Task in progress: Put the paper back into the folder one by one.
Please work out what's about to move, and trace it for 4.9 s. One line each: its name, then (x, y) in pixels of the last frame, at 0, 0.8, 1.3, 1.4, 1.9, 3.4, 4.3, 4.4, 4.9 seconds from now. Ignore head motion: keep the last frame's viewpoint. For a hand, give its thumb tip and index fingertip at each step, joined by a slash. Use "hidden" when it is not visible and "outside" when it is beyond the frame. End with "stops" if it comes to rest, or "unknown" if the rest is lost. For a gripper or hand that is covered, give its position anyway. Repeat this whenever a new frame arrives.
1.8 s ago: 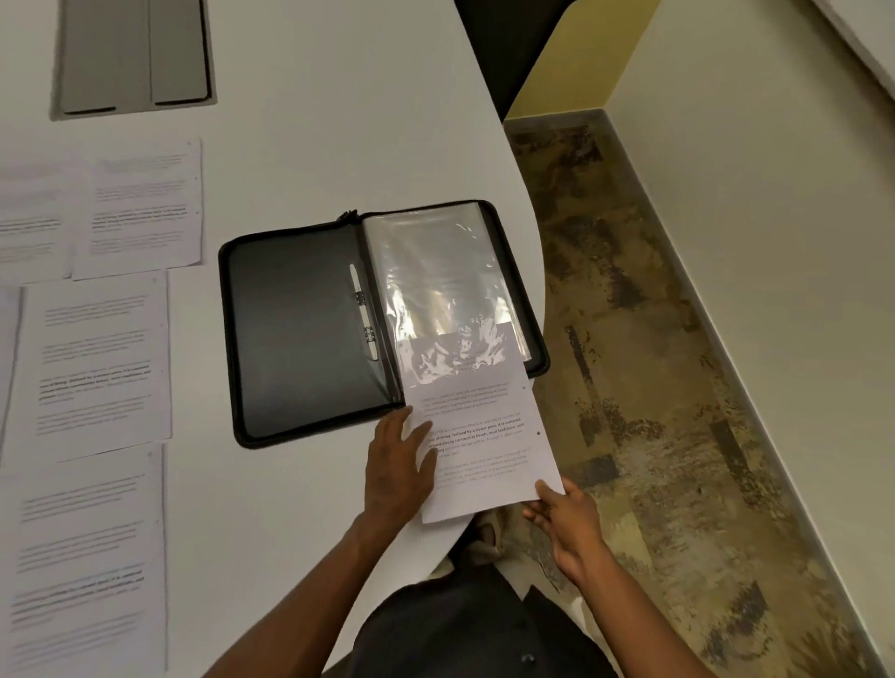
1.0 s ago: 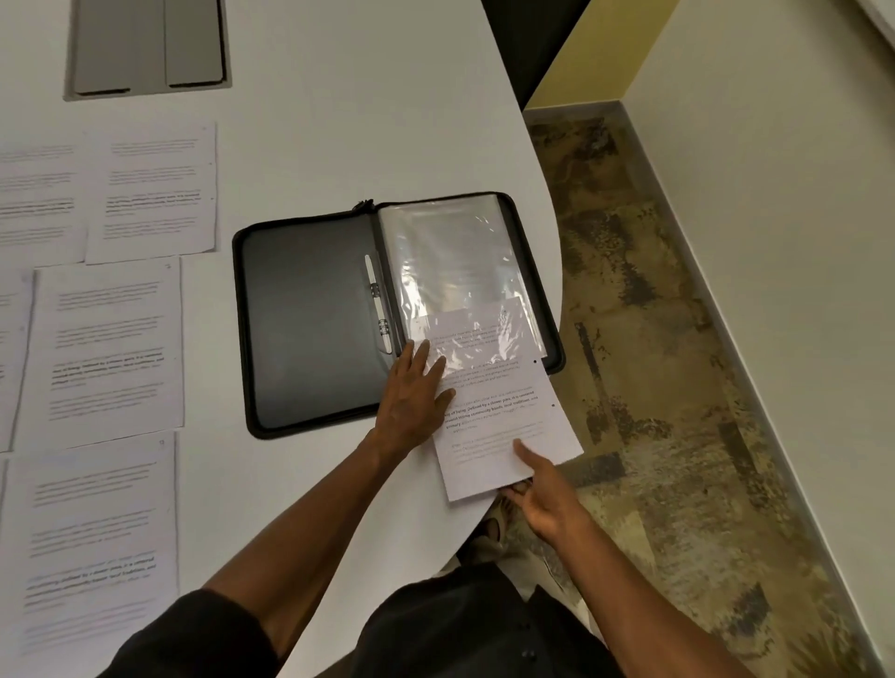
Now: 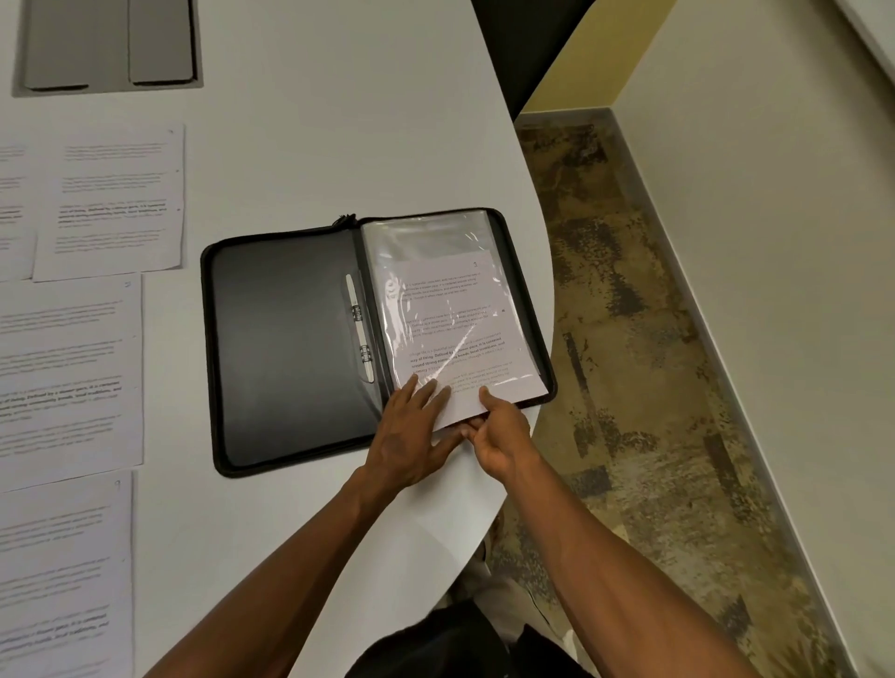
printed paper sheet: (461, 335) (452, 311) (449, 307) (449, 303) (448, 298) (441, 291) (318, 316) (319, 316) (331, 313)
black zip folder with clear sleeves: (375, 335) (375, 335) (375, 335) (375, 335) (375, 335) (376, 328) (386, 328) (391, 324) (392, 312)
left hand: (462, 427)/(443, 386) (439, 407)/(435, 382) (437, 391)/(437, 383) (437, 390)/(440, 387) (437, 401)/(442, 399) (413, 441)/(405, 423) (236, 403)/(232, 405) (229, 418)/(224, 407) (171, 426)/(180, 409)
right hand: (478, 394)/(477, 382) (477, 410)/(481, 403) (450, 424)/(459, 385) (448, 417)/(455, 378) (448, 418)/(453, 380) (514, 357)/(525, 334) (289, 442)/(312, 400) (292, 458)/(314, 408) (233, 441)/(259, 394)

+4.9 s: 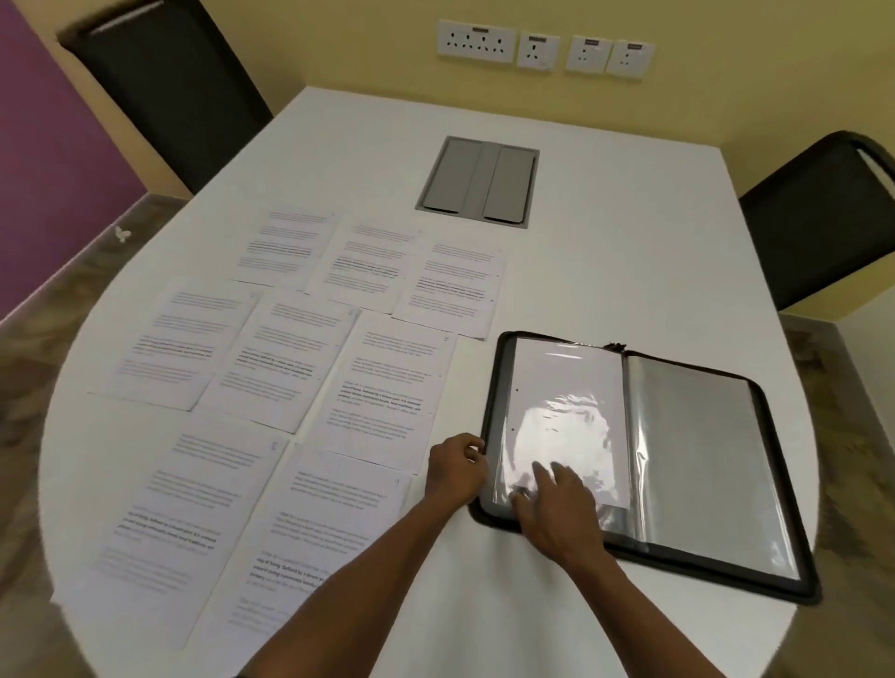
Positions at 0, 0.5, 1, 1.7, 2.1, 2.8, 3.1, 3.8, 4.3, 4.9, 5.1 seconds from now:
printed paper sheet: (284, 247) (284, 247) (284, 247) (287, 239) (283, 225) (368, 284) (461, 311) (604, 396) (683, 467) (764, 503) (806, 539)
left hand: (473, 453)/(478, 443) (319, 361)/(314, 349) (257, 278)/(246, 264) (269, 250)/(232, 235) (265, 237)/(234, 226) (324, 321)/(306, 291) (410, 362)/(383, 302) (549, 455)/(549, 404) (636, 513)/(631, 473) (680, 511)/(674, 502) (697, 530)/(694, 514)
right hand: (512, 488)/(534, 457) (388, 369)/(411, 330) (303, 280)/(313, 257) (285, 275)/(293, 265) (294, 235)/(322, 241) (411, 319)/(417, 300) (514, 356)/(522, 334) (689, 471)/(698, 451) (755, 554)/(763, 531) (849, 603)/(841, 579) (888, 645)/(874, 623)

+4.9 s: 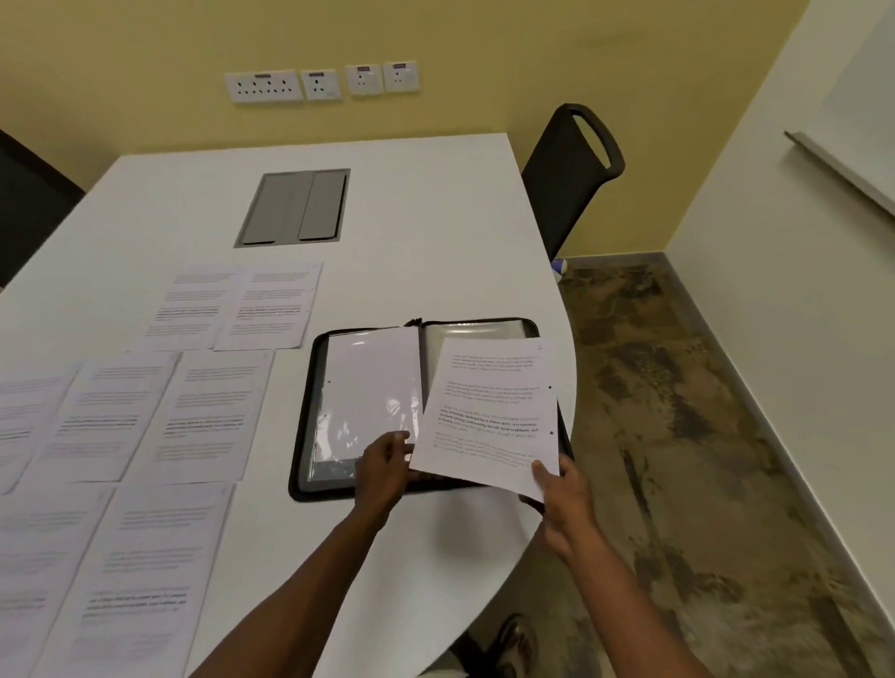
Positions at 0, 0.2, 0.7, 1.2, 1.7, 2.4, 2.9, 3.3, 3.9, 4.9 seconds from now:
printed paper sheet: (492, 412) (525, 428) (523, 463) (536, 474) (539, 507) (516, 540) (487, 534) (487, 534) (492, 527) (490, 473)
left hand: (404, 437)/(409, 432) (443, 448)/(445, 438) (473, 461)/(471, 456) (461, 453)/(458, 459) (464, 445)/(464, 448) (470, 444)/(468, 457) (476, 451)/(475, 453) (484, 450)/(487, 442) (488, 451)/(494, 452) (475, 461)/(474, 447)
right hand: (533, 464)/(532, 449) (562, 485)/(560, 473) (571, 519)/(575, 508) (587, 532)/(592, 517) (596, 572)/(598, 554) (572, 608)/(572, 591) (537, 603)/(536, 583) (532, 601)/(533, 582) (542, 582)/(541, 569) (533, 523)/(533, 522)

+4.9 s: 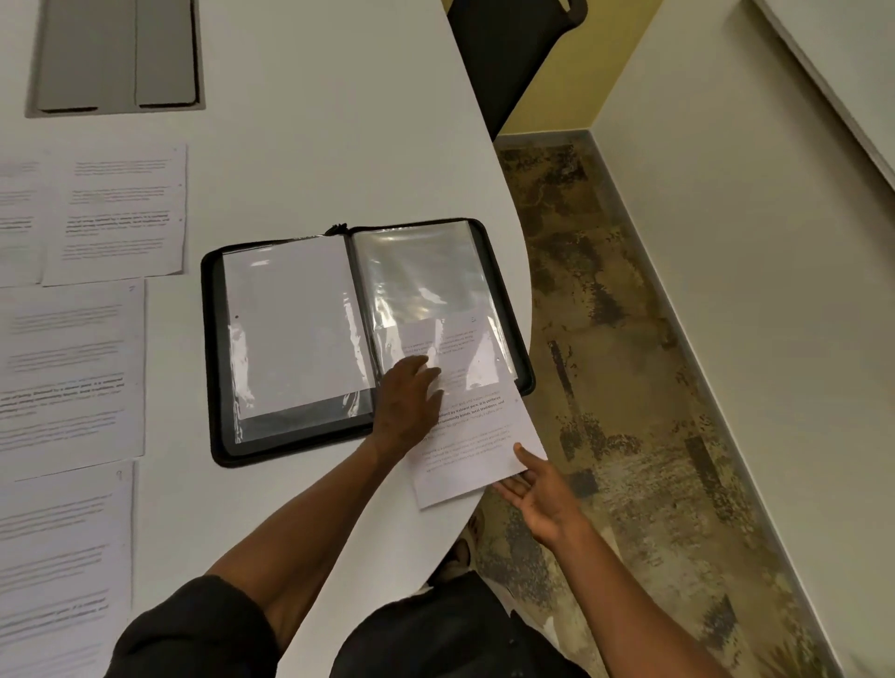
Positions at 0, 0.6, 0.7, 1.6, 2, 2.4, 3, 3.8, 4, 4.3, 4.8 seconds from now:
printed paper sheet: (459, 408) (459, 381) (455, 372) (444, 341) (437, 333) (433, 321) (429, 310) (424, 299) (424, 302) (424, 300) (389, 277)
left hand: (437, 393)/(432, 376) (430, 407)/(423, 388) (427, 416)/(416, 396) (407, 412)/(399, 391) (455, 412)/(439, 371) (441, 400)/(446, 372) (445, 379)/(444, 363) (452, 386)/(452, 379) (448, 387)/(447, 378) (437, 379)/(445, 369) (424, 356)/(404, 338)
right hand: (508, 452)/(505, 449) (494, 430)/(495, 424) (490, 422)/(491, 415) (500, 393)/(507, 384) (499, 383)/(515, 367) (497, 367)/(513, 345) (477, 407)/(469, 377) (457, 394)/(450, 365) (473, 392)/(467, 381) (488, 344)/(504, 331) (438, 329)/(430, 312)

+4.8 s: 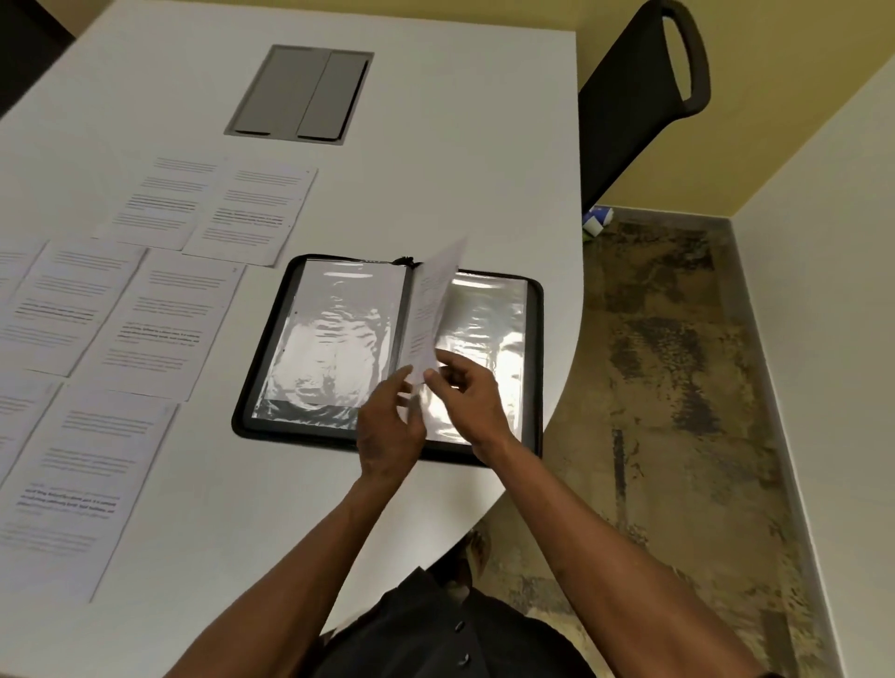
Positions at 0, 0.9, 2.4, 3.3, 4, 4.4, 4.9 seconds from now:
printed paper sheet: (431, 313) (304, 333) stops
printed paper sheet: (165, 200) (165, 200) (165, 200) (165, 200) (140, 183) (113, 192) (130, 234)
left hand: (415, 393)/(403, 370) (311, 403)/(270, 400) (53, 367)/(13, 321) (116, 216)/(89, 200) (115, 193)/(67, 175) (77, 207)/(8, 188) outside
right hand: (428, 370)/(432, 353) (446, 454)/(459, 432) (147, 352)/(170, 298) (146, 239)/(161, 215) (134, 207)/(158, 187) (119, 210)/(130, 203) (132, 262)/(138, 237)

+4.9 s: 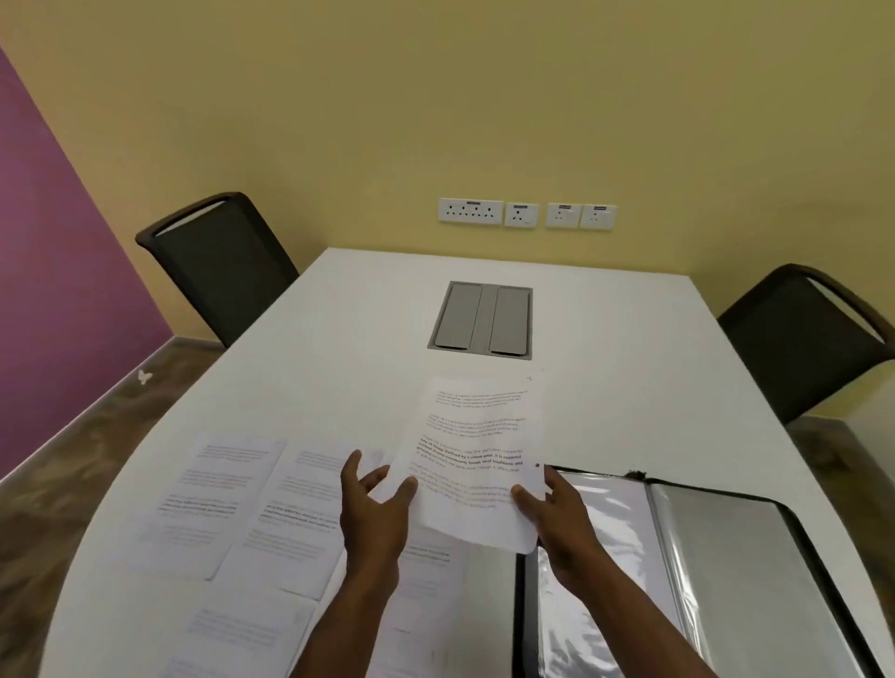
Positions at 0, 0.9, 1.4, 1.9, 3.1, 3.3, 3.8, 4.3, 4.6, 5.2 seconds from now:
printed paper sheet: (473, 459) (710, 579) (788, 639) outside outside outside outside outside outside outside
left hand: (411, 480)/(363, 449) (682, 647)/(653, 583) (699, 660)/(709, 652) outside outside outside (761, 675)/outside outside outside outside
right hand: (511, 492)/(511, 467) (797, 642)/(789, 612) outside outside outside outside outside outside outside outside

